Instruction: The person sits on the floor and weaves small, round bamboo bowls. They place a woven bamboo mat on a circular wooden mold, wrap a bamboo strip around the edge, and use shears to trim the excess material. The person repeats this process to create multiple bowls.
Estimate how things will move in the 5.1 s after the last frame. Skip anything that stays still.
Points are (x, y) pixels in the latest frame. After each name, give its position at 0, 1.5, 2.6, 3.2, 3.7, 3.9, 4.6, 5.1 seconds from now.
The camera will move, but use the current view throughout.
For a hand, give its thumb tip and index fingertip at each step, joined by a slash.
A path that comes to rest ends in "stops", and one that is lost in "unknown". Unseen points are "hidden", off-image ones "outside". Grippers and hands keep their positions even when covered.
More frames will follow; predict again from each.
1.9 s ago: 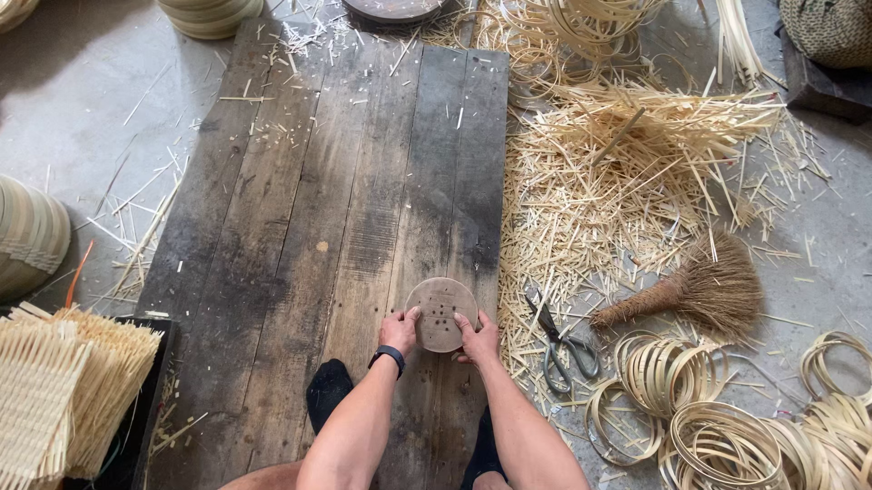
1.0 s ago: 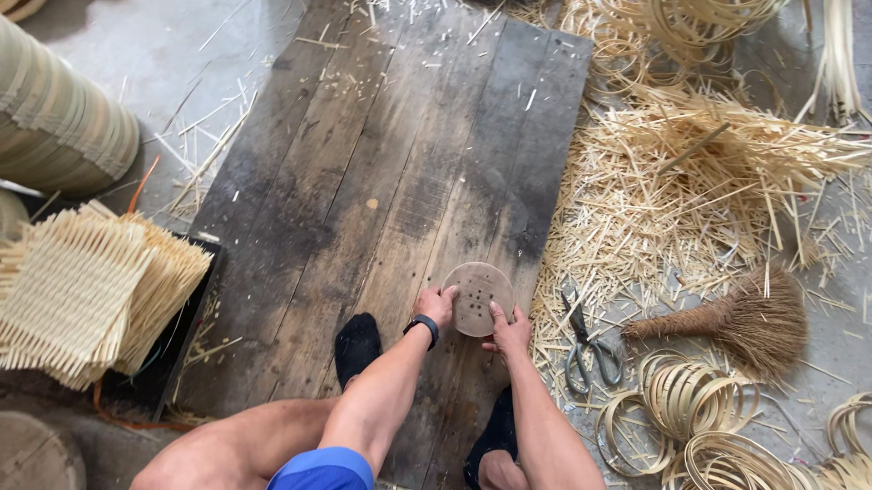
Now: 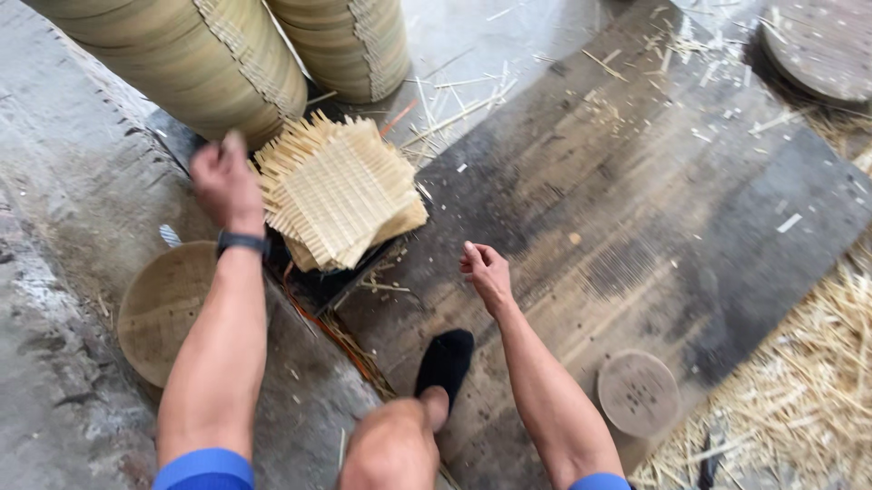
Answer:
square woven bamboo mat: hidden hidden (498, 231) (488, 259) (674, 331) (639, 370) (592, 389) (595, 388)
woven bamboo mat with long fringe: (334, 195) (334, 195) (445, 146) (462, 214) stops
left hand: (231, 131)/(223, 143) (415, 211)/(407, 214) (432, 204)/(433, 210) (435, 234)/(439, 238) (606, 320)/(601, 319) (587, 352)/(582, 349) (570, 364)/(560, 357) (570, 396)/(542, 381)
right hand: (468, 244)/(465, 249) (573, 251)/(575, 252) (585, 351)/(566, 339) (470, 290)/(475, 264) (725, 410)/(697, 367) (719, 430)/(692, 413) (630, 418)/(629, 419) (631, 417)/(632, 421)

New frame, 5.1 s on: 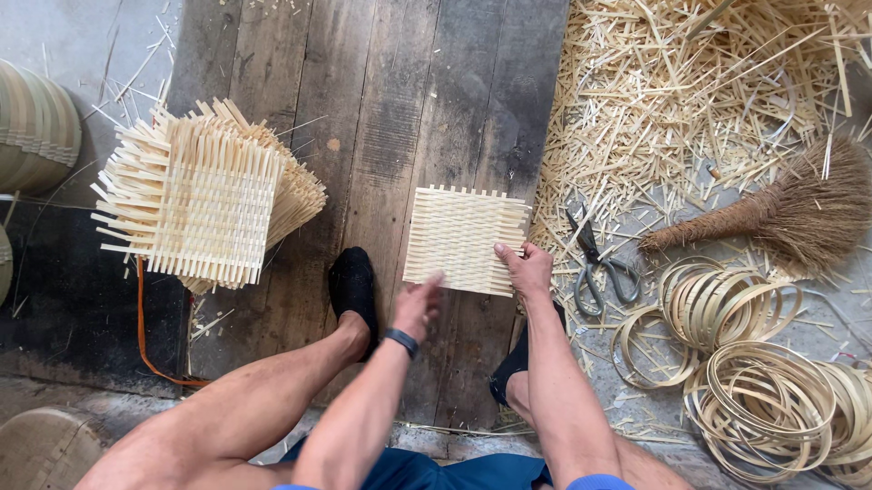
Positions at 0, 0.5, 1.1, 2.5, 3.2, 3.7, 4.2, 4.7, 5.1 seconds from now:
bamboo strip ring: hidden hidden (660, 347) (588, 220) (504, 343) (492, 372) (487, 302) (478, 296) (455, 259)
left hand: (441, 275)/(423, 276) (454, 283)/(452, 287) (493, 322)/(489, 322) (552, 279)/(559, 257) (463, 254)/(489, 295) (478, 248)/(504, 296) (435, 233)/(442, 251) (443, 226)/(434, 249) (416, 233)/(416, 239)
right hand: (497, 248)/(505, 246) (534, 248)/(535, 249) (659, 309)/(675, 307) (584, 255)/(583, 256) (510, 286)/(520, 277) (484, 303)/(483, 293) (555, 257)/(534, 276) (533, 248)/(537, 283) (501, 258)/(506, 254)

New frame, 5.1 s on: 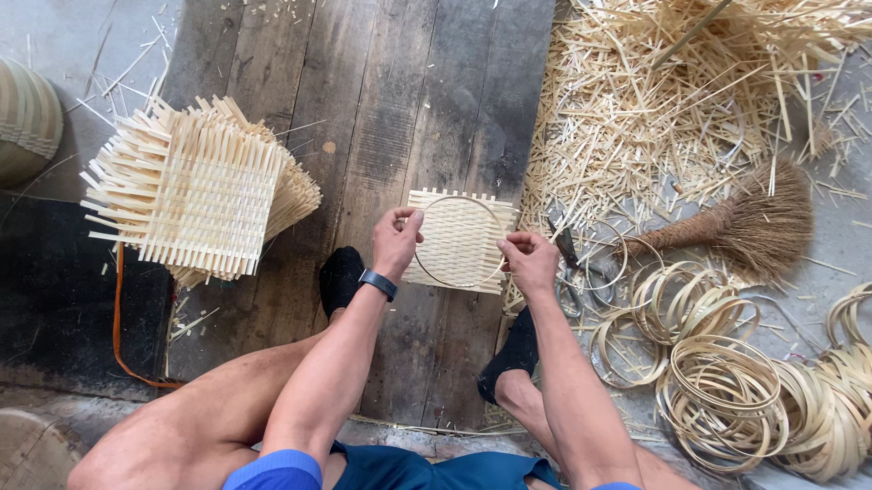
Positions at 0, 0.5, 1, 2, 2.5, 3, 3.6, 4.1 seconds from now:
left hand: (421, 214)/(420, 221) (417, 230)/(410, 228) (419, 231)/(413, 230) (422, 226)/(415, 221) (463, 201)/(457, 198) (466, 195)/(460, 193) (463, 193)/(454, 199) (450, 206)/(432, 201)
right hand: (501, 240)/(506, 237) (494, 240)/(501, 240) (498, 244)/(505, 242) (499, 244)/(504, 243) (454, 276)/(448, 294) (482, 210)/(484, 203) (482, 193)/(479, 204) (476, 187)/(476, 185)

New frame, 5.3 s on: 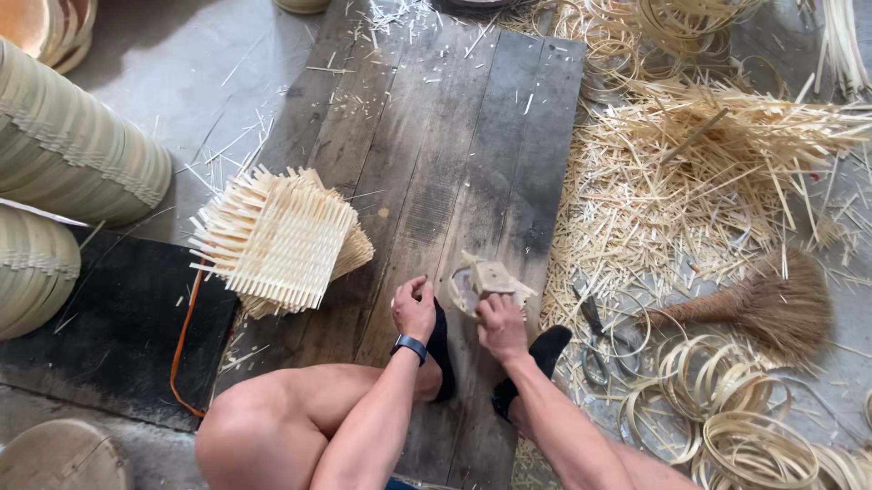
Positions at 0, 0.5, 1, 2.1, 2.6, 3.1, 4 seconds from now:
round wooden mold: (484, 286) (475, 296) (471, 292) (508, 287) stops
square woven bamboo mat: (480, 310) (477, 326) (463, 258) (519, 258) (524, 255) (520, 252) (518, 262)
metal shears: (599, 340) (599, 340) (599, 340) (599, 340) (599, 340) (591, 339) (566, 336)
left hand: (428, 284)/(422, 280) (430, 298)/(429, 293) (427, 295)/(427, 290) (520, 301)/(493, 266) (524, 299)/(499, 261) (522, 295)/(493, 265) (518, 305)/(500, 272)
right hand: (478, 320)/(480, 309) (527, 290)/(533, 274) (471, 315)/(477, 262) (577, 355)/(598, 349) (615, 350)/(634, 341) (579, 356)/(614, 350) (565, 334)/(589, 332)

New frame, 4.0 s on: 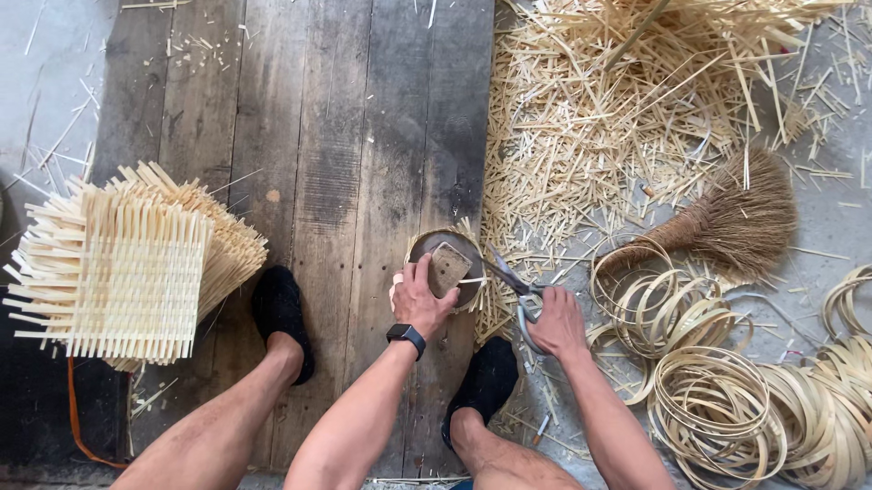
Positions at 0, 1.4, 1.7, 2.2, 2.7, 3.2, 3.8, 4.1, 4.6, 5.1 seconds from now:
round wooden mold: (446, 267) (444, 280) (445, 279) (446, 279) (444, 282) (437, 279) stops
square woven bamboo mat: (454, 231) (440, 244) (441, 242) (444, 245) (442, 247) (432, 246) (430, 244) (434, 242) (440, 242) (440, 249)
metal shears: (525, 293) (514, 287) (511, 285) (516, 285) (516, 287) (511, 285) (505, 281) (511, 286) (503, 283) (503, 283)
left hand: (454, 293)/(428, 256) (464, 297)/(428, 257) (464, 298)/(423, 252) (461, 307)/(431, 253) (464, 308)/(426, 255) (454, 303)/(420, 253) (444, 311)/(442, 256) (453, 305)/(430, 259) stops
right hand: (516, 307)/(544, 296) (518, 298)/(539, 291) (520, 293)/(537, 293) (526, 295)/(540, 293) (524, 295)/(540, 294) (520, 294)/(536, 288) (509, 294)/(531, 284) (522, 294)/(536, 293) (512, 295)/(528, 290) (514, 295)/(528, 290)

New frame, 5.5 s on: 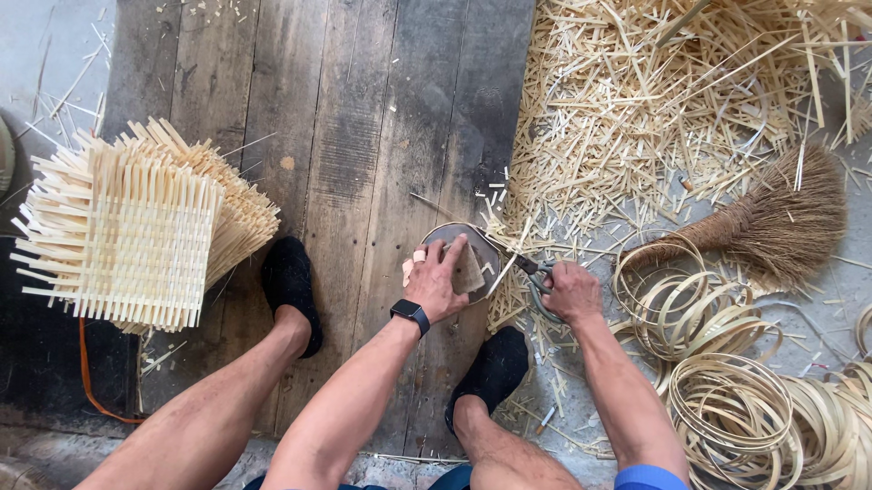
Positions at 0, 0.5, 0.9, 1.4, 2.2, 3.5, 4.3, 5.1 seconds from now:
round wooden mold: (461, 263) (456, 265) (459, 269) (461, 278) (464, 285) (469, 288) (474, 291) (517, 305)
square woven bamboo mat: (463, 226) hidden hidden hidden hidden (447, 268) (442, 283) (420, 220)
bamboo strip ring: hidden hidden hidden (461, 278) (464, 285) (455, 278) (442, 283) (420, 220)
metal shears: (533, 269) (534, 266) (529, 264) (561, 256) stops
left hand: (462, 297)/(461, 234) (466, 301)/(462, 237) (472, 308)/(479, 244) (445, 247)/(440, 242) (432, 283)/(425, 284) (440, 292)/(431, 280) (415, 255)/(420, 257) (420, 263)/(427, 257)
right hand: (544, 277)/(557, 276) (543, 278)/(557, 275) (539, 277)/(555, 275) (510, 269)/(518, 261) (502, 297)/(499, 297) (477, 297)/(489, 278) (484, 299)/(493, 277) (543, 314)/(524, 303)

